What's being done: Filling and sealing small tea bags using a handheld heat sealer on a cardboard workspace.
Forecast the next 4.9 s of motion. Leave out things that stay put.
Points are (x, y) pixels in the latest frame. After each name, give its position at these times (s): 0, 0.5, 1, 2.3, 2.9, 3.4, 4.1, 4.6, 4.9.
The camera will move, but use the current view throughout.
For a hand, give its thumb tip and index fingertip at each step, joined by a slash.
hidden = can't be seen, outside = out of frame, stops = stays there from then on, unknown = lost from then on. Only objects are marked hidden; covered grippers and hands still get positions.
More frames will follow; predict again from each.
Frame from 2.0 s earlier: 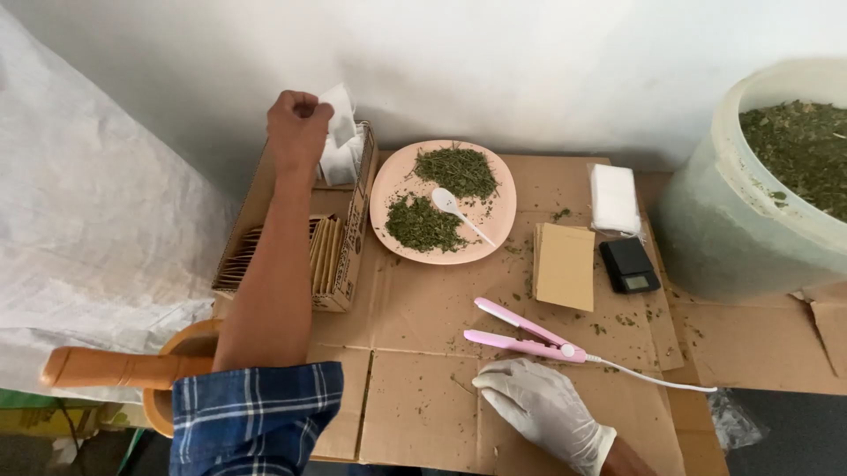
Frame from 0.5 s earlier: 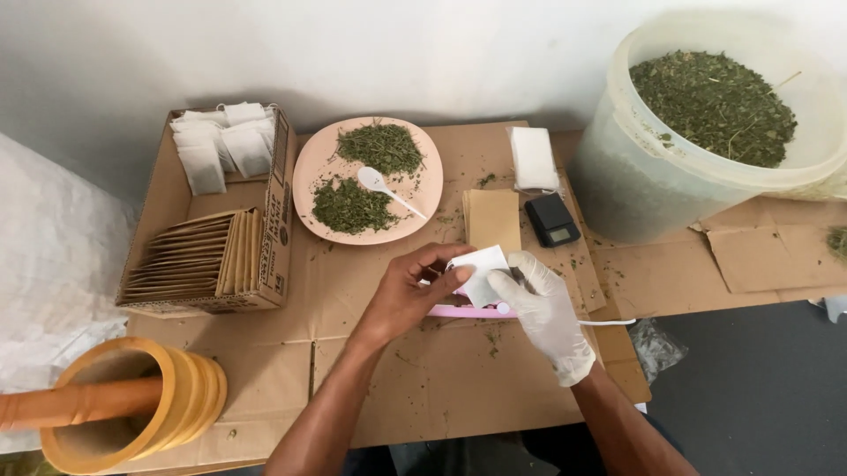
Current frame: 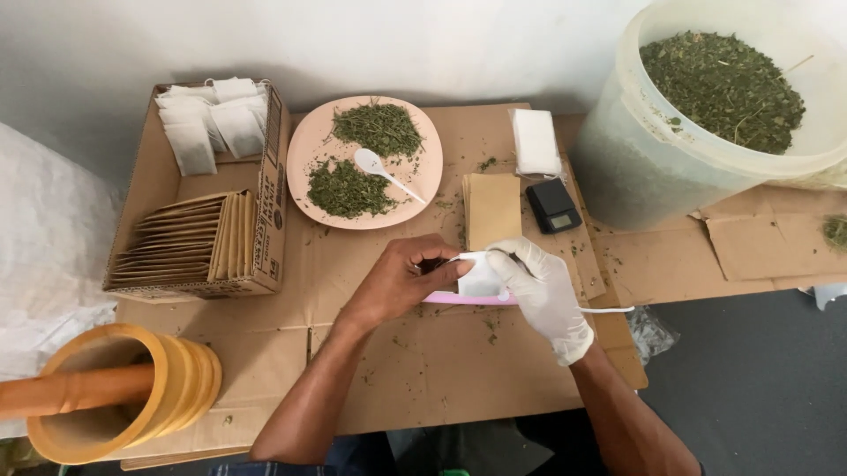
white tea bag: (482, 274) (495, 276) (481, 287) (398, 263) (443, 297) stops
pink handheld heat sealer: (476, 297) (476, 297) (476, 297) (475, 280) (479, 288) (472, 290) stops
left hand: (473, 266)/(476, 264) (432, 308)/(426, 299) (474, 303)/(463, 239) (395, 275)/(371, 207) (437, 310)/(436, 247) (434, 308)/(437, 249) (432, 306)/(432, 244) (429, 304)/(424, 242) (428, 303)/(422, 240)
right hand: (489, 261)/(487, 256) (502, 249)/(501, 250) (490, 260)/(487, 258) (472, 304)/(477, 264) (472, 309)/(477, 268) (467, 306)/(470, 274) stops

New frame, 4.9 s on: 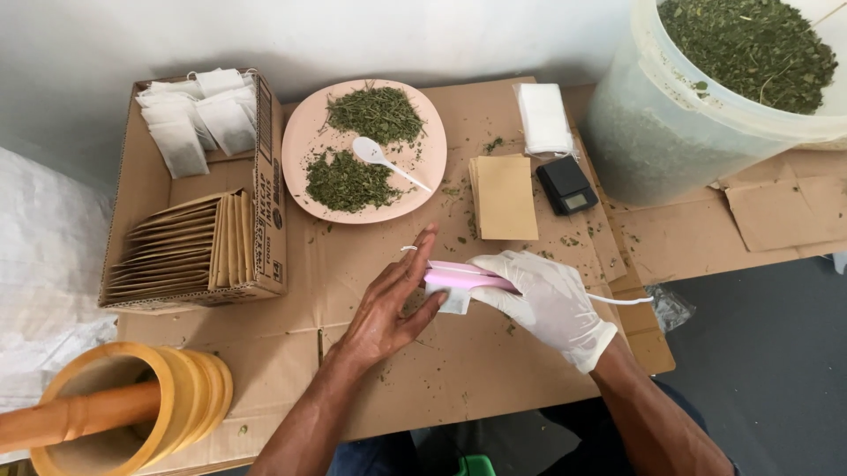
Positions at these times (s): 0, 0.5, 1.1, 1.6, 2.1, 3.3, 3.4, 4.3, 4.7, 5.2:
white tea bag: (450, 288) (451, 289) (452, 289) (454, 290) (453, 291) (453, 291) (454, 291) (456, 279) (460, 262) (461, 258)
pink handheld heat sealer: (483, 279) (484, 278) (482, 279) (486, 279) (485, 279) (484, 279) (485, 279) (486, 268) (490, 246) (491, 247)
left hand: (441, 298)/(431, 233) (442, 298)/(430, 233) (443, 299)/(433, 236) (447, 301)/(439, 238) (446, 301)/(438, 237) (443, 298)/(430, 234) (444, 298)/(432, 234) (447, 284)/(425, 215) (453, 261)/(438, 189) (457, 261)/(437, 190)
right hand: (478, 292)/(477, 263) (479, 291)/(477, 262) (475, 297)/(474, 260) (476, 295)/(473, 263) (474, 292)/(471, 262) (473, 292)/(472, 261) (473, 292)/(472, 260) (475, 278)/(475, 248) (477, 257)/(480, 227) (475, 257)/(480, 226)

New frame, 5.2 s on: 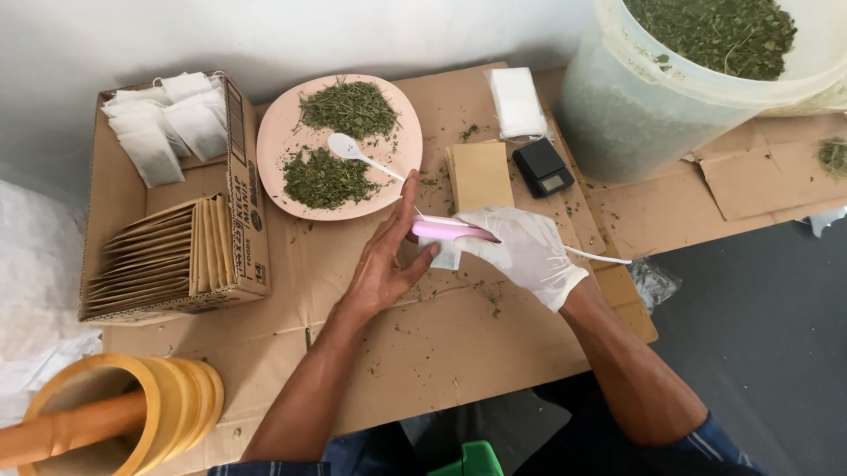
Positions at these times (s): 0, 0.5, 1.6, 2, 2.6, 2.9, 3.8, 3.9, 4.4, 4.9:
white tea bag: (441, 246) (437, 247) (436, 249) (430, 247) (410, 256) stops
pink handheld heat sealer: (470, 233) (468, 231) (467, 233) (461, 231) (445, 237) stops
left hand: (437, 249)/(411, 180) (431, 248)/(405, 179) (432, 252)/(406, 180) (426, 249)/(396, 179) (406, 253)/(376, 180) (403, 255)/(377, 181) (401, 252)/(377, 181) (400, 249)/(378, 185) (399, 246)/(379, 184) (401, 248)/(376, 176)
right hand: (457, 245)/(460, 214) (457, 244)/(460, 213) (456, 246)/(461, 217) (451, 244)/(456, 215) (439, 249)/(444, 221) stops

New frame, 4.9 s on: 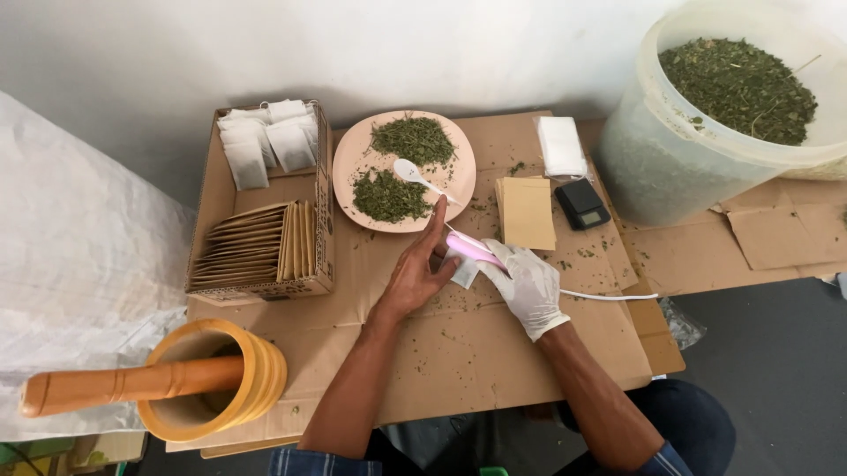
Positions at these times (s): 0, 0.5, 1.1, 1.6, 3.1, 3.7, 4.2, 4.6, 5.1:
white tea bag: (463, 266) (465, 266) (464, 266) (463, 265) (437, 244) stops
pink handheld heat sealer: (487, 257) (487, 259) (487, 258) (489, 258) (535, 289) (532, 290) stops
left hand: (455, 261)/(443, 198) (451, 263)/(440, 206) (456, 261)/(442, 198) (452, 264)/(441, 206) (425, 249)/(395, 190) stops
right hand: (482, 265)/(488, 245) (482, 267)/(488, 245) (482, 266)/(488, 245) (482, 266)/(488, 246) (528, 307)/(526, 269) (525, 311)/(521, 269) (533, 262)/(531, 236) (534, 255)/(537, 238) (544, 234)/(548, 232)

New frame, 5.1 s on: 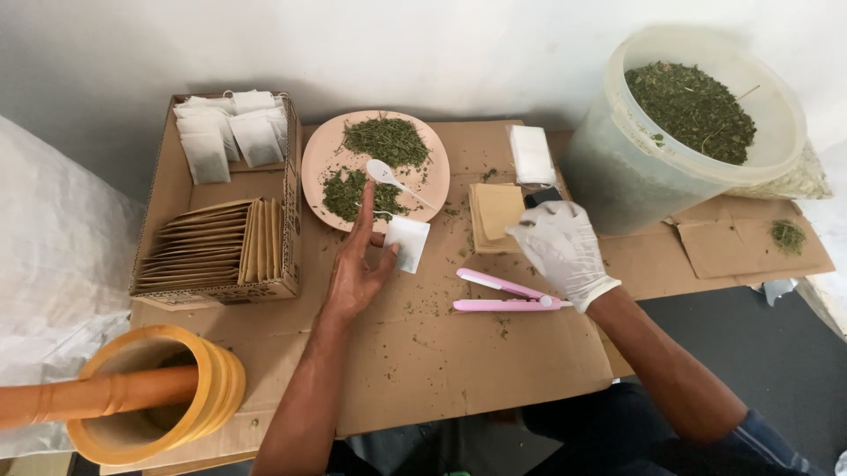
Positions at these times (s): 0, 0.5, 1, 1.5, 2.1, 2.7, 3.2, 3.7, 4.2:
white tea bag: (406, 243) (402, 239) (451, 287) (452, 282) (502, 234) (489, 270) (480, 298) (481, 303) hidden
brown paper envelope: (502, 212) (517, 202) (419, 312) (430, 302) (437, 278) (445, 276) (457, 276) (460, 283) (458, 290)
left hand: (394, 252)/(368, 191) (389, 244)/(353, 182) (435, 282)/(427, 207) (440, 279)/(440, 208) (421, 265)/(373, 198) (437, 280)/(425, 228) (471, 295)/(478, 260) (471, 300)/(471, 261) (469, 307)/(479, 267)
right hand: (516, 239)/(521, 238) (556, 201)/(540, 198) (465, 274)/(453, 263) (466, 275)/(466, 259) (504, 233)/(495, 209) (453, 282)/(452, 276) (459, 287)/(470, 277) (466, 275)/(466, 280) (464, 290)/(467, 280)

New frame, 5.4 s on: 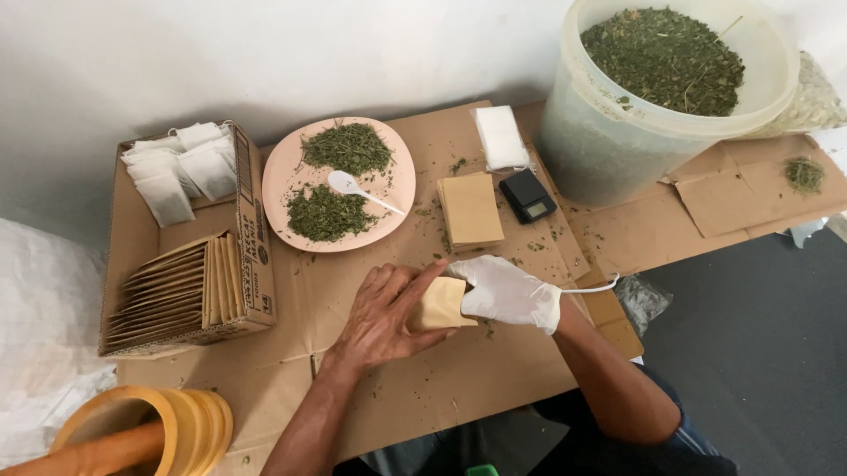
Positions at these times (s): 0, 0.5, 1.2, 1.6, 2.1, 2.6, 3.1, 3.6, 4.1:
white tea bag: hidden hidden hidden hidden (440, 248) (472, 255) (463, 259) (453, 253) (437, 249)
brown paper envelope: (443, 303) (448, 307) (445, 304) (449, 302) (441, 295) (424, 282) (427, 283) (427, 280) (421, 272)
left hand: (448, 330)/(442, 265) (452, 333)/(451, 271) (453, 329)/(448, 271) (463, 337)/(450, 267) (463, 322)/(438, 269) (442, 305)/(407, 257) (451, 311)/(412, 255) (454, 309)/(409, 250) (448, 299)/(394, 243)
right hand: (464, 309)/(440, 291) (449, 309)/(434, 284) (469, 290)/(429, 267) (469, 276)/(429, 250) (447, 298)/(437, 251) (479, 251)/(477, 232) (459, 261)/(450, 245) (449, 260)/(442, 249) (440, 259)/(435, 253)

